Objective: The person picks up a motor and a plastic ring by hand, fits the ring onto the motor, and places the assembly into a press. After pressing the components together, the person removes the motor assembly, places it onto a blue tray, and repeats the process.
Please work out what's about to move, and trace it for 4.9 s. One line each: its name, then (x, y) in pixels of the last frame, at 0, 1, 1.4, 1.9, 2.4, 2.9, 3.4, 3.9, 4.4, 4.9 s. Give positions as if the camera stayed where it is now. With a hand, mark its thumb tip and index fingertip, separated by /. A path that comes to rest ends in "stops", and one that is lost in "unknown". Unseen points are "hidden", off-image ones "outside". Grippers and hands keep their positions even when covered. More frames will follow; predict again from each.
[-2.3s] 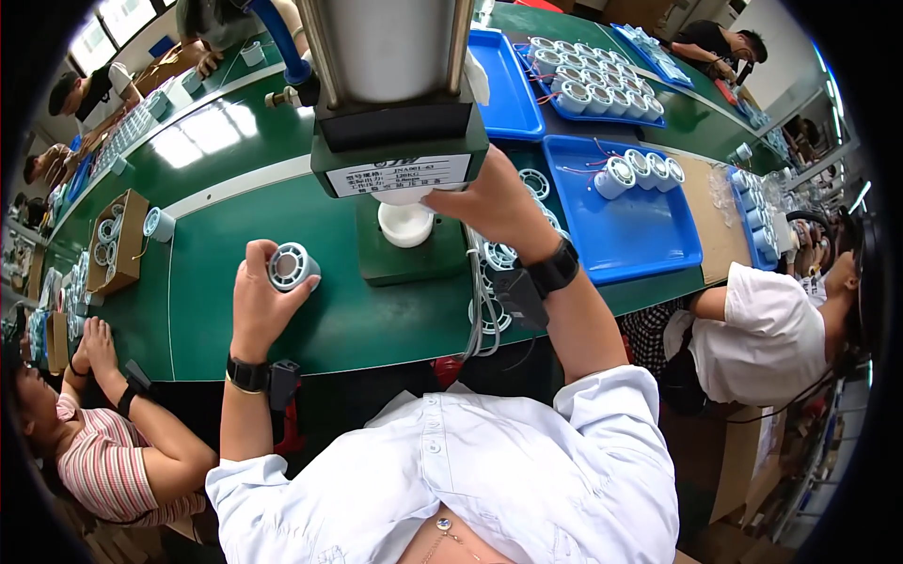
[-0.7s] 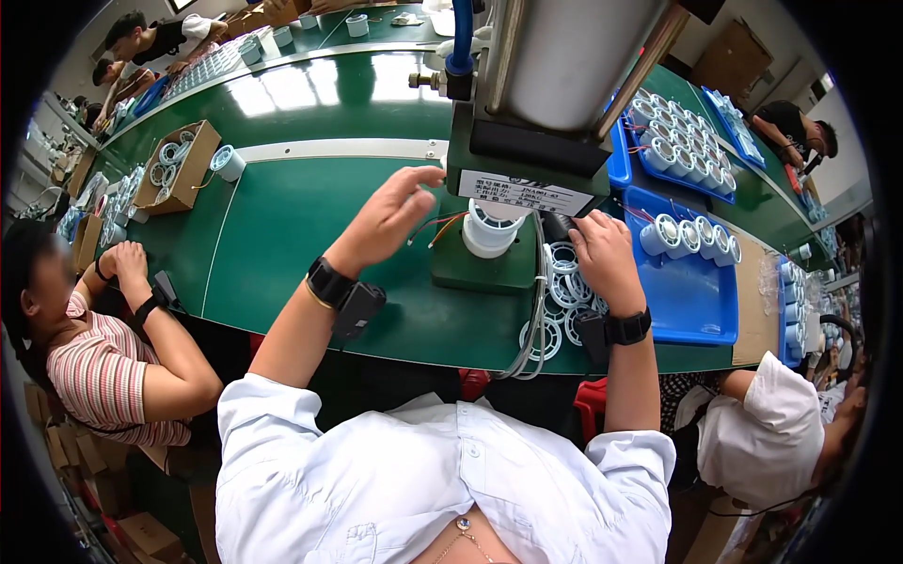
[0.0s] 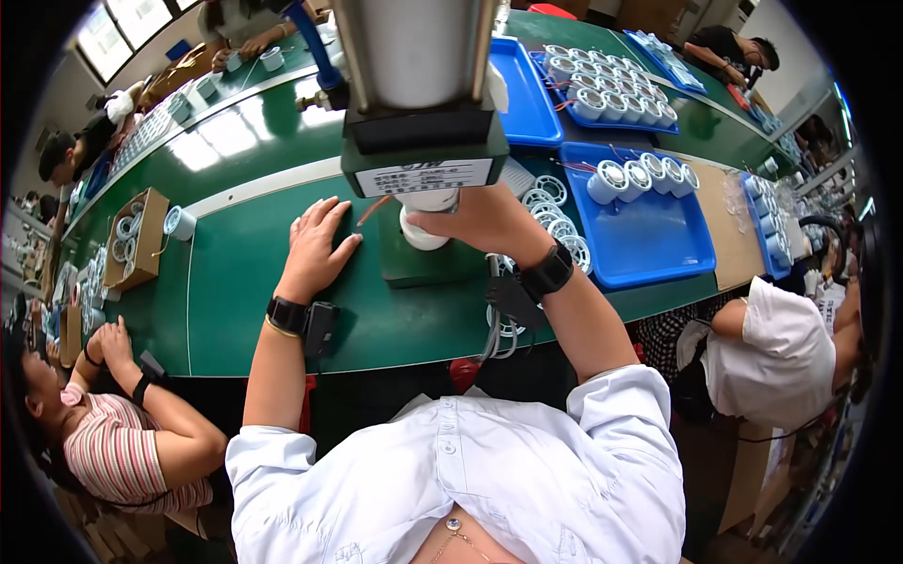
light blue motor: (429, 209) (692, 214) stops
light blue motor: hidden (191, 274) (197, 279) (295, 271) (423, 211) (435, 207) (437, 217) (495, 187) (676, 213) (673, 209)
pile of light blue plastic rings: (543, 240) (543, 240) (543, 240) (543, 240) (543, 240) (543, 240) (543, 240) (543, 240) (543, 240) (540, 258)
left hand: (355, 238)/(344, 204) (351, 236)/(343, 206) (215, 273)/(198, 247) (316, 289)/(286, 253) (438, 241)/(414, 189) (446, 237)/(425, 187) (342, 221)/(335, 203) stops
right hand: (427, 222)/(430, 171) (602, 188)/(606, 151) (597, 215)/(606, 176) (574, 231)/(574, 207) (575, 230)/(575, 206) (525, 211)/(518, 186) (504, 207)/(497, 182) (466, 203)/(482, 159) (664, 219)/(685, 192) (532, 349)/(525, 329)

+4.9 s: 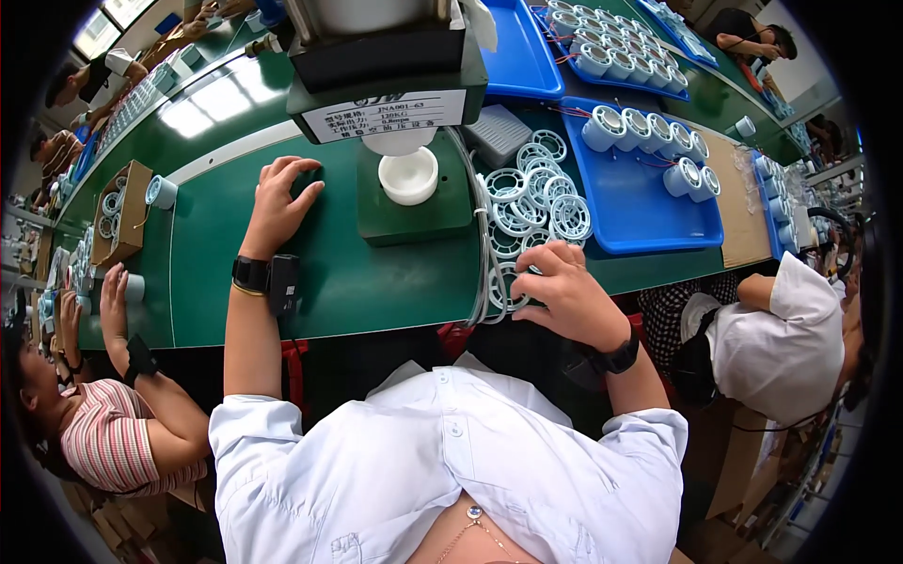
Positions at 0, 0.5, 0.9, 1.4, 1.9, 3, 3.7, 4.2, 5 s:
light blue motor: (133, 288) (133, 288) (133, 288) (179, 251) (298, 251) (413, 161) (417, 165) (587, 132) (654, 171)
pile of light blue plastic rings: (532, 219) (535, 191) (541, 167) (524, 192) stops
left hand: (317, 185)/(314, 166) (319, 187)/(316, 168) (313, 182)/(311, 164) (188, 253)/(175, 219) (324, 267)/(292, 219) (426, 193)/(406, 145) (332, 183)/(317, 153) (320, 193)/(309, 165) (210, 207)/(199, 185)
right hand: (522, 317)/(515, 296) (517, 260)/(512, 240) (499, 203)/(485, 175) (556, 190)/(557, 162) (559, 181)/(556, 161) (528, 143)/(524, 130) (465, 159)/(469, 143) (574, 146)/(600, 113) (603, 169)/(598, 155)

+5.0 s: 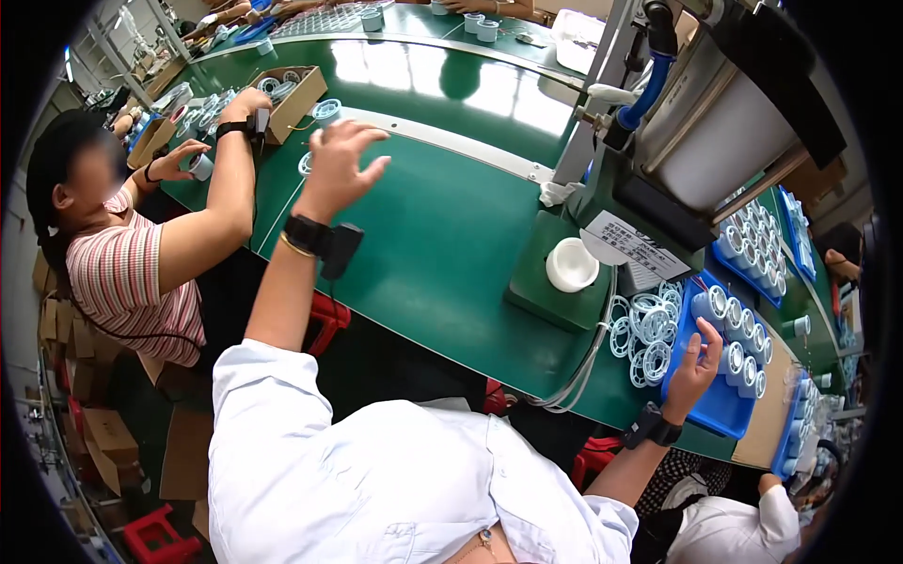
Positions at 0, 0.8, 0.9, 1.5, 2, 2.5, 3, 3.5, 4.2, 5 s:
light blue motor: (306, 165) (392, 210) (424, 221) (581, 250) (579, 256) (573, 257) (644, 270) (714, 342) stops
light blue motor: hidden hidden hidden hidden hidden (260, 166) (260, 166) (360, 182) (495, 263) (582, 252)
left hand: (378, 163)/(381, 138) (402, 233)/(404, 185) (424, 251)/(434, 205) (569, 276)/(578, 218) (556, 275)/(567, 221) (492, 234)/(496, 196) (429, 171)/(430, 147) (352, 195)/(368, 154) (482, 282)/(501, 239) (574, 286)/(582, 232)
right hand: (695, 336)/(697, 322) (695, 333)/(697, 321) (695, 333)/(696, 321) (692, 333)/(696, 319) (652, 296)/(651, 278) (628, 286)/(636, 264) (630, 278)/(652, 247) (704, 336)/(727, 322) (685, 331)/(693, 318) (673, 316)/(679, 299)

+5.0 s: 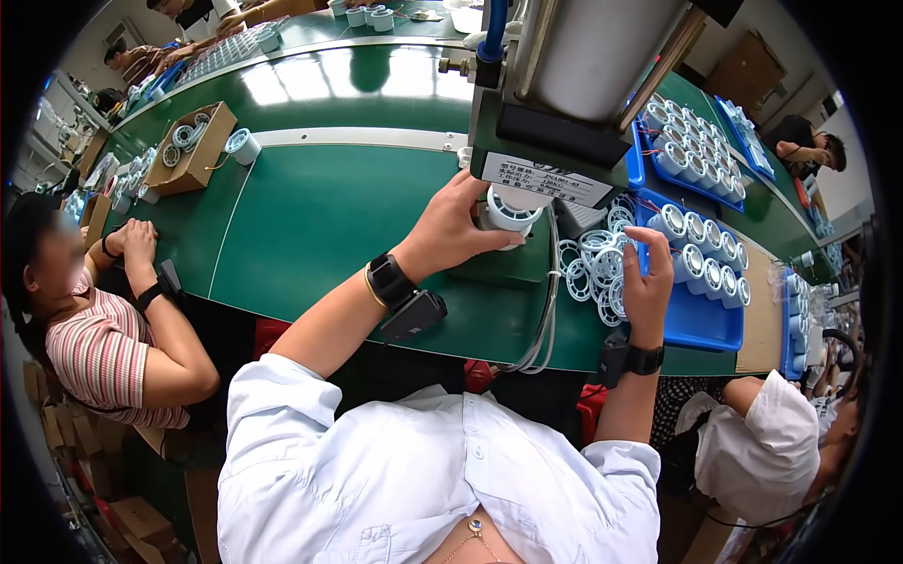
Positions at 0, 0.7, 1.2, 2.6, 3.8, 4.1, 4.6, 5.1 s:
light blue motor: (512, 207) (509, 213) (600, 219) (667, 257) stops
light blue motor: hidden (158, 236) (158, 236) (486, 212) (515, 218) (591, 194) (727, 319) (731, 317)
left hand: (513, 243)/(506, 187) (423, 200)/(422, 180) (384, 186)/(380, 168) (476, 233)/(473, 176) (421, 202)/(422, 181) (408, 205)/(411, 182) (412, 208)/(417, 182) (389, 198)/(390, 165)
right hand: (627, 246)/(629, 227) (557, 229)/(559, 203) (599, 222)/(614, 190) (633, 264)/(638, 246) (523, 232)/(534, 199) (547, 213)/(576, 169) (721, 319)/(745, 315) (628, 259)/(622, 255)

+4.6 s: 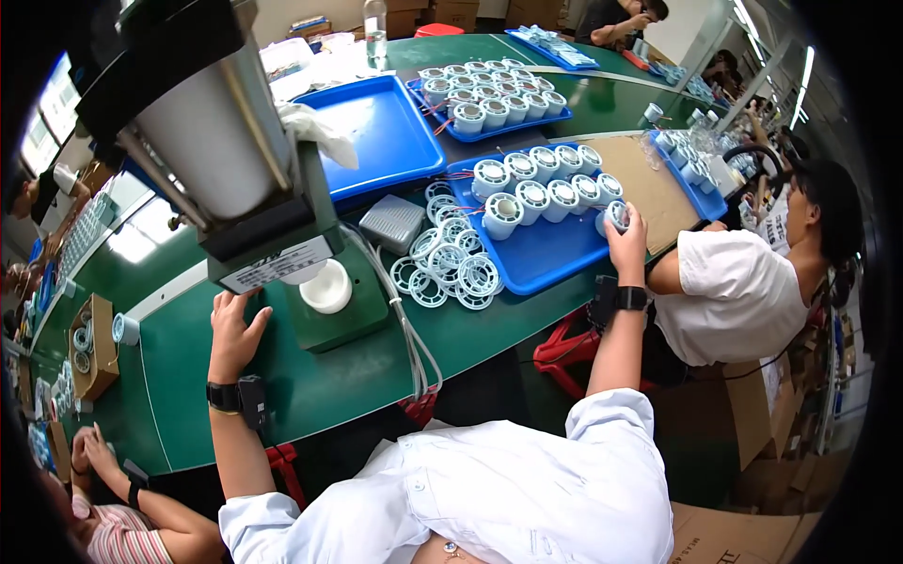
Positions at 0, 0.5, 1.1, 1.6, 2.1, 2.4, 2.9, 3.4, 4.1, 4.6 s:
light blue motor: hidden (141, 383) (193, 356) (242, 318) (323, 266) (339, 264) (343, 275) (354, 244) (501, 228) (592, 224)
left hand: (267, 312)/(259, 287) (244, 314)/(230, 287) (210, 372)/(175, 348) (268, 332)/(234, 300) (337, 300)/(317, 249) (337, 297)/(326, 261) (276, 300)/(268, 274) (276, 308)/(269, 279) (280, 305)/(271, 273) (170, 373)/(147, 340)
right hand: (608, 222)/(631, 203) (464, 241)/(457, 240) (479, 230)/(469, 230) (477, 234)/(466, 233) (471, 236)/(463, 238) (443, 234)/(432, 231) (406, 250)/(393, 227) (334, 270)/(341, 218) (557, 200)/(568, 178) (453, 226)/(447, 227)

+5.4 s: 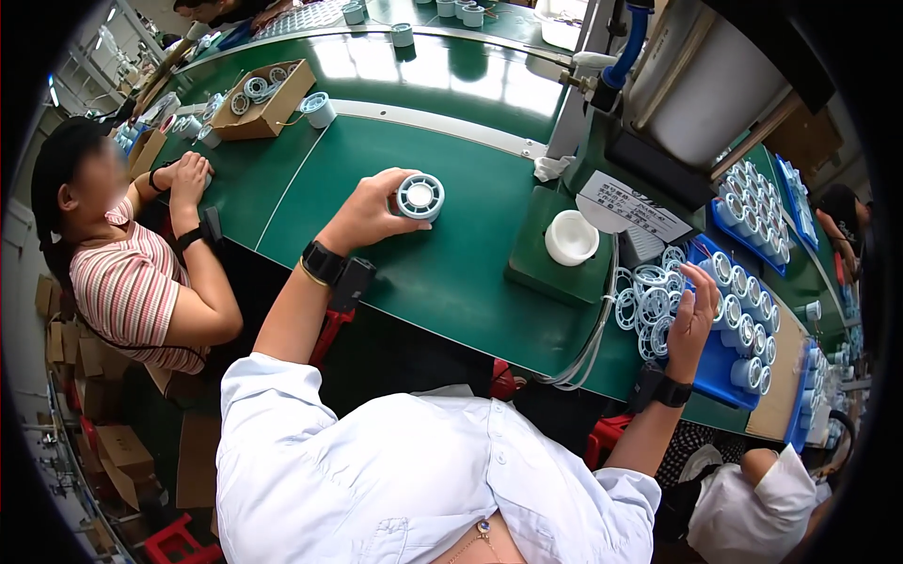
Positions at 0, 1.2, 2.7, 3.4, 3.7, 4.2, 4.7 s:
light blue motor: (419, 197) (735, 368) stops
light blue motor: hidden hidden (336, 159) (391, 177) (425, 185) (575, 218) (578, 235)
left hand: (424, 234)/(429, 183) (511, 196)/(512, 156) (488, 198)/(497, 173) (384, 197)/(381, 149) (432, 212)/(432, 172) (567, 249)/(571, 199) (551, 225)/(552, 183)
right hand: (693, 286)/(683, 275) (636, 267)/(635, 241) (706, 309)/(710, 296) (676, 287)/(671, 290) (675, 286)/(678, 289) (676, 283)/(680, 280) (635, 273)/(636, 248)

